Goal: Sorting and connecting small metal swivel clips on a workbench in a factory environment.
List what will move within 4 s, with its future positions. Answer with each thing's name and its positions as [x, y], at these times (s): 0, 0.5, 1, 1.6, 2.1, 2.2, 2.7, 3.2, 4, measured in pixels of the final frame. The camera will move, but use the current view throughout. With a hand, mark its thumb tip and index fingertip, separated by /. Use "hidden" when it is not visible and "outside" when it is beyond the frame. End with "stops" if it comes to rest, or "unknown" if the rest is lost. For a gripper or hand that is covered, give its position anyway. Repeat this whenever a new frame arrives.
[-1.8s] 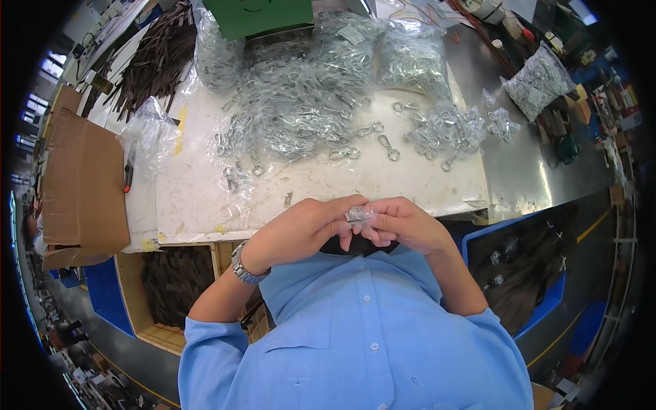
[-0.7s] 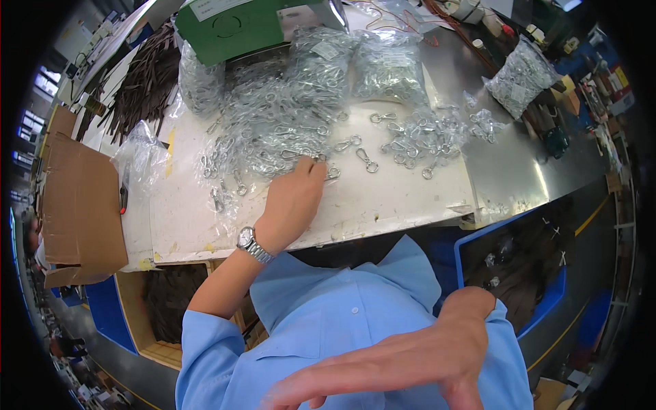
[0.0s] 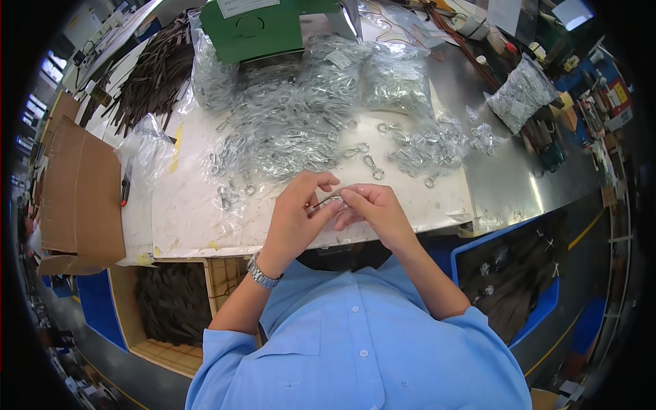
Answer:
metal swivel clip with clear sleeve: [336, 201] [342, 203] [349, 202] [333, 198] [337, 195] [335, 195] [349, 194] [347, 200] [341, 207]
thin pointed hand tool: [318, 205] [307, 192] [320, 196] [303, 200] [298, 202] [301, 200] [308, 201] [306, 207] [298, 212]
left hand: [332, 202]/[333, 181] [329, 193]/[333, 203] [343, 204]/[352, 201] [327, 202]/[333, 196] [325, 197]/[333, 192] [326, 196]/[330, 193] [336, 199]/[333, 207] [332, 205]/[331, 214] [326, 211]/[323, 220]
right hand: [348, 191]/[333, 200] [357, 192]/[353, 198] [373, 174]/[363, 178] [374, 172]/[352, 181] [368, 177]/[347, 183] [366, 178]/[345, 183] [380, 179]/[353, 181] [383, 179]/[360, 178] [368, 187]/[347, 191]

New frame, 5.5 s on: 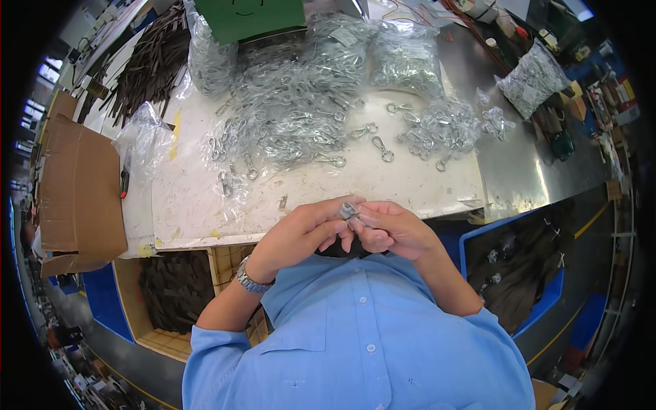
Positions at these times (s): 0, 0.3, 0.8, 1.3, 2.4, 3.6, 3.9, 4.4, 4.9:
metal swivel clip with clear sleeve: [350, 212] [349, 214] [350, 224] [348, 240] [380, 199] hidden hidden hidden hidden
metal swivel clip with clear sleeve: [331, 160] [331, 160] [331, 160] [331, 160] [331, 160] [351, 188] [357, 193] [366, 192] [368, 201]
thin pointed hand tool: hidden [338, 218] [329, 219] hidden [358, 203] hidden hidden hidden hidden
left hand: [342, 226]/[362, 199] [333, 222]/[355, 203] [342, 211]/[344, 210] [324, 210]/[341, 192] [345, 206]/[360, 188] [337, 177]/[336, 187] [335, 181]/[340, 190] [348, 196]/[353, 193] [363, 206]/[371, 207]
right hand: [361, 210]/[358, 230] [364, 211]/[362, 232] [358, 215]/[348, 230] [356, 231]/[352, 247] [399, 194]/[385, 203] [373, 186]/[363, 196] [377, 184]/[371, 192] [378, 181]/[371, 187] [385, 180]/[385, 173]

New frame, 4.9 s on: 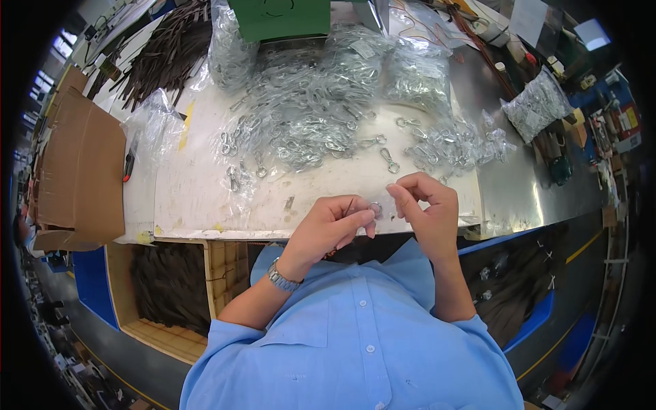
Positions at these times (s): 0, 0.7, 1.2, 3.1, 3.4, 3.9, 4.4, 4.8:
metal swivel clip with clear sleeve: [374, 209] [368, 196] [355, 206] [367, 223] [371, 220] hidden hidden hidden
metal swivel clip with clear sleeve: [372, 141] [372, 141] [372, 141] [372, 141] [372, 141] [377, 138] [376, 188] [373, 190]
thin pointed hand tool: hidden [339, 203] hidden hidden hidden hidden [348, 182] hidden
left hand: [369, 213]/[376, 215] [363, 207]/[366, 199] [355, 206]/[361, 203] [354, 232]/[376, 215] [359, 222]/[373, 211] [367, 148]/[374, 136] [366, 190]/[371, 174] [346, 169]/[352, 172]
right hand: [393, 191]/[393, 184] [383, 188]/[359, 184] [397, 179]/[373, 183] [373, 225]/[368, 242] [377, 222]/[370, 240] [481, 178]/[461, 165] [385, 182]/[377, 178] [390, 182]/[383, 184]

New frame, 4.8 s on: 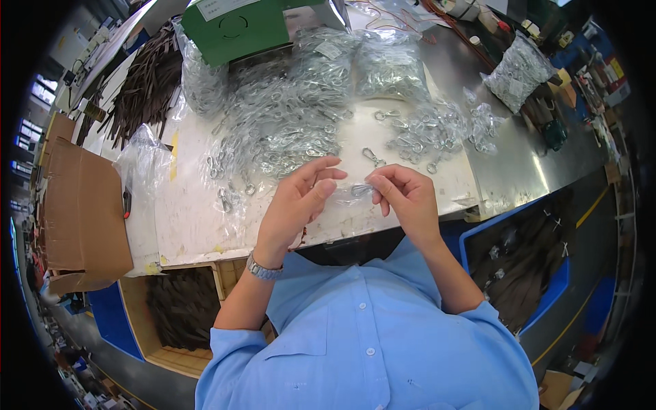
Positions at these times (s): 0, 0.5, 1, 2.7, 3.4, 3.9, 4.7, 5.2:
metal swivel clip with clear sleeve: [358, 190] [366, 190] [367, 197] [339, 201] [352, 191] [349, 215] [349, 228] [351, 224]
thin pointed hand tool: hidden hidden hidden [306, 201] [321, 198] [332, 195] hidden hidden
left hand: [327, 174]/[333, 175] [354, 195]/[365, 201] [363, 207]/[373, 212] [333, 205]/[340, 203] [341, 196]/[340, 199] [324, 203]/[344, 188] [338, 235]/[360, 215] [338, 228]/[354, 211]
right hand: [373, 179]/[367, 182] [374, 175]/[368, 183] [372, 181]/[374, 183] [379, 167]/[355, 175] [365, 186]/[343, 183] [364, 221]/[358, 234] [357, 225]/[356, 245] [365, 220]/[356, 237]

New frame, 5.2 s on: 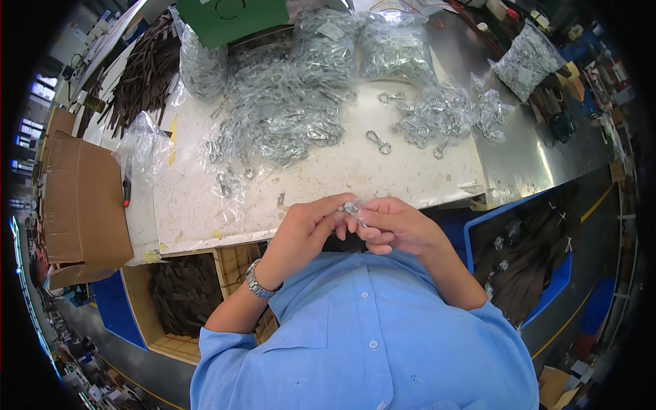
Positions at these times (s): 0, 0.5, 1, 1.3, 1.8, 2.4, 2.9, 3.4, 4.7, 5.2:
metal swivel clip with clear sleeve: hidden hidden [332, 158] [332, 169] [334, 161] [342, 169] [347, 172] [345, 174] [352, 158] [350, 177]
thin pointed hand tool: hidden [323, 183] [281, 182] [300, 163] [270, 161] [300, 176] [317, 178] [322, 181] [311, 179] [334, 176]
left hand: [338, 213]/[355, 195] [324, 192]/[336, 185] [302, 181]/[306, 168] [320, 171]/[323, 162] [297, 154]/[300, 152] [327, 170]/[328, 174] [340, 181]/[351, 178] [343, 184]/[349, 177] [338, 172]/[336, 173] [337, 190]/[354, 167]
right hand: [366, 205]/[357, 223] [356, 142]/[359, 130] [347, 162]/[351, 158] [348, 162]/[346, 163] [349, 154]/[340, 153] [354, 155]/[347, 159] [353, 154]/[344, 149] [359, 153]/[343, 157] [356, 162]/[337, 159] [358, 185]/[354, 177]

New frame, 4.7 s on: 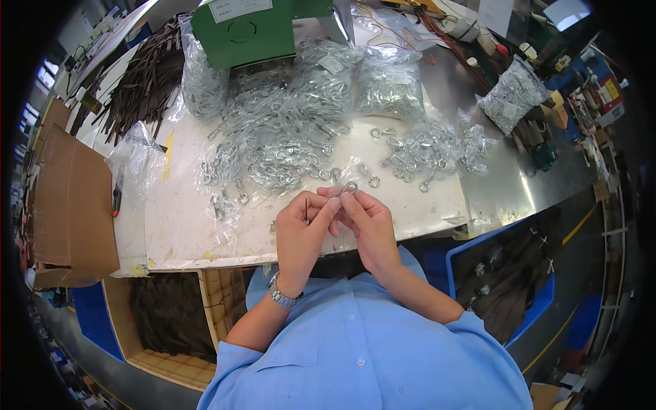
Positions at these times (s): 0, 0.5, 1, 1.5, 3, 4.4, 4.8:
metal swivel clip with clear sleeve: [345, 191] [343, 209] [367, 199] hidden hidden hidden hidden
metal swivel clip with clear sleeve: [336, 176] [336, 176] [336, 176] [341, 184] [345, 209] [353, 216] [353, 224]
thin pointed hand tool: [306, 208] [328, 206] [348, 205] hidden hidden [327, 219] [329, 223]
left hand: [332, 203]/[330, 204] [331, 220]/[348, 199] [340, 212]/[351, 196] [346, 200]/[345, 180] [331, 206]/[328, 214] [346, 219]/[353, 229] [348, 228]/[356, 230]
right hand: [349, 194]/[332, 191] [350, 216]/[347, 208] [380, 204]/[381, 187] [559, 335]/[377, 377] [355, 217]/[352, 209] [361, 194]/[339, 201] [364, 192]/[342, 199]

